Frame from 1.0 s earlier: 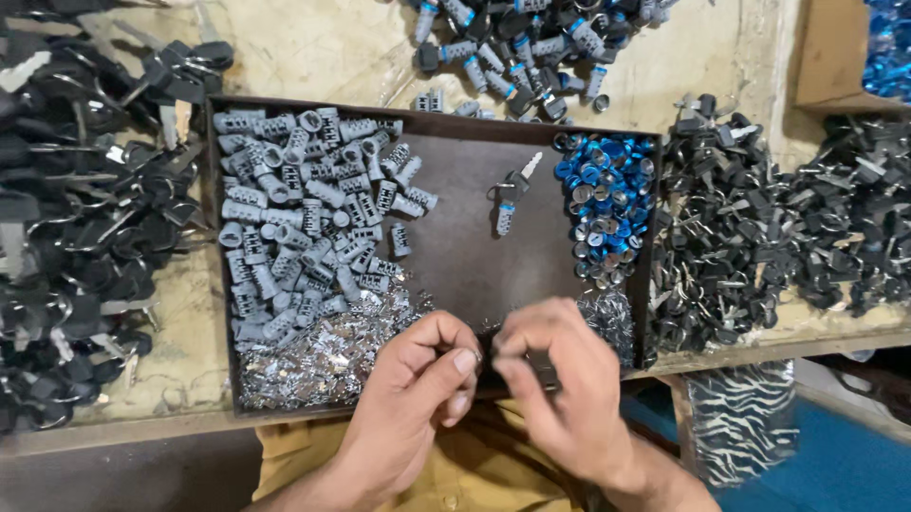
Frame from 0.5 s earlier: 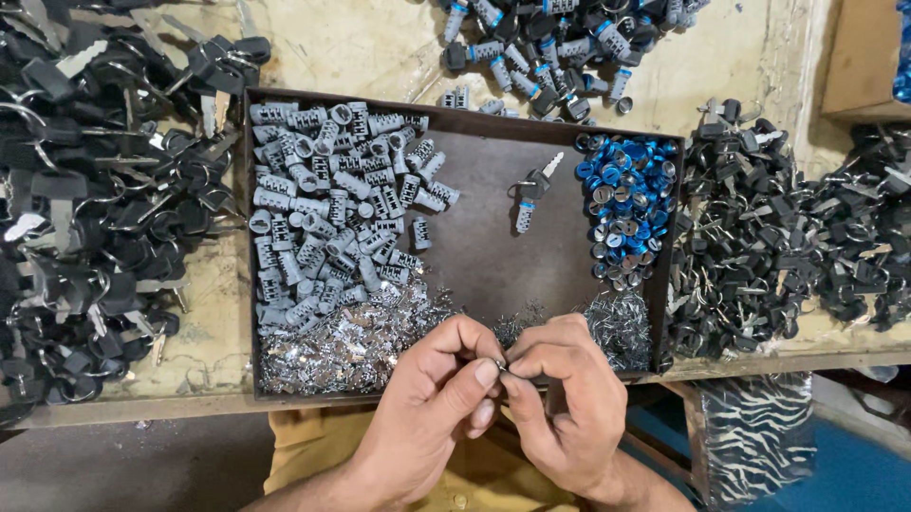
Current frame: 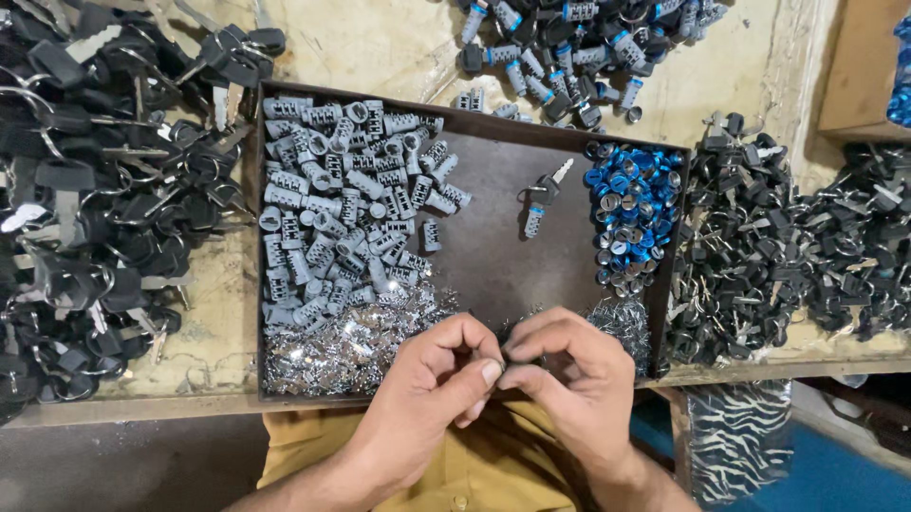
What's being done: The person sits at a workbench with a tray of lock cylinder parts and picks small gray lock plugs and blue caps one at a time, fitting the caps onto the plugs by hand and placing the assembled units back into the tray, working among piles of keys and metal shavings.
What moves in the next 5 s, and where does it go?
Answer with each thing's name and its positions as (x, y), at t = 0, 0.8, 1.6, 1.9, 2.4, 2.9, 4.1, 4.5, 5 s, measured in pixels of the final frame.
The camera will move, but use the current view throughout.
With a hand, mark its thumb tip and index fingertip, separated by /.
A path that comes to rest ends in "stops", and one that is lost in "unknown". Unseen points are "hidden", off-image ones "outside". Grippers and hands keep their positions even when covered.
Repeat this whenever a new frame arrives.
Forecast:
gray lock plug: (498, 360) (480, 340) (487, 393) (490, 370) hidden hidden hidden (442, 327) (455, 338)
black-headed keys on a ring with a blue-capped lock plug: (542, 193) (542, 193) (542, 193) (542, 193) (542, 193) (542, 193) (542, 193) (543, 181) (514, 366)
left hand: (494, 366)/(490, 370) (455, 350)/(448, 356) (483, 388)/(457, 388) (486, 384)/(484, 362) (454, 351)/(450, 341) (475, 370)/(472, 363) (501, 357)/(504, 341) (454, 333)/(461, 320) (470, 351)/(473, 332)
right hand: (510, 366)/(524, 348) (488, 348)/(491, 320) (499, 385)/(498, 371) (497, 373)/(510, 351) (592, 188)/(593, 167) (600, 198)/(602, 171) (496, 386)/(508, 334) (559, 204)/(545, 165) (541, 365)/(547, 334)

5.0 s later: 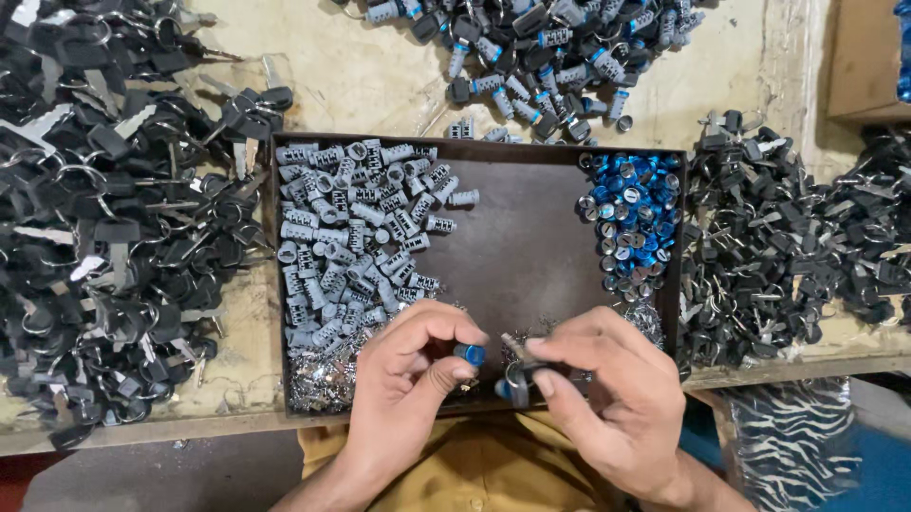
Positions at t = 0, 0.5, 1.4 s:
gray lock plug: (460, 351) (463, 362) (469, 382)
blue metal cap: (474, 354) (479, 363) (487, 378)
black-headed keys on a ring with a blue-capped lock plug: (518, 375) (524, 409) (509, 379)
left hand: (475, 363)/(476, 345) (462, 411)/(488, 383) (480, 389)/(479, 365)
right hand: (542, 372)/(543, 342) (530, 409)/(546, 368) (513, 379)/(492, 328)

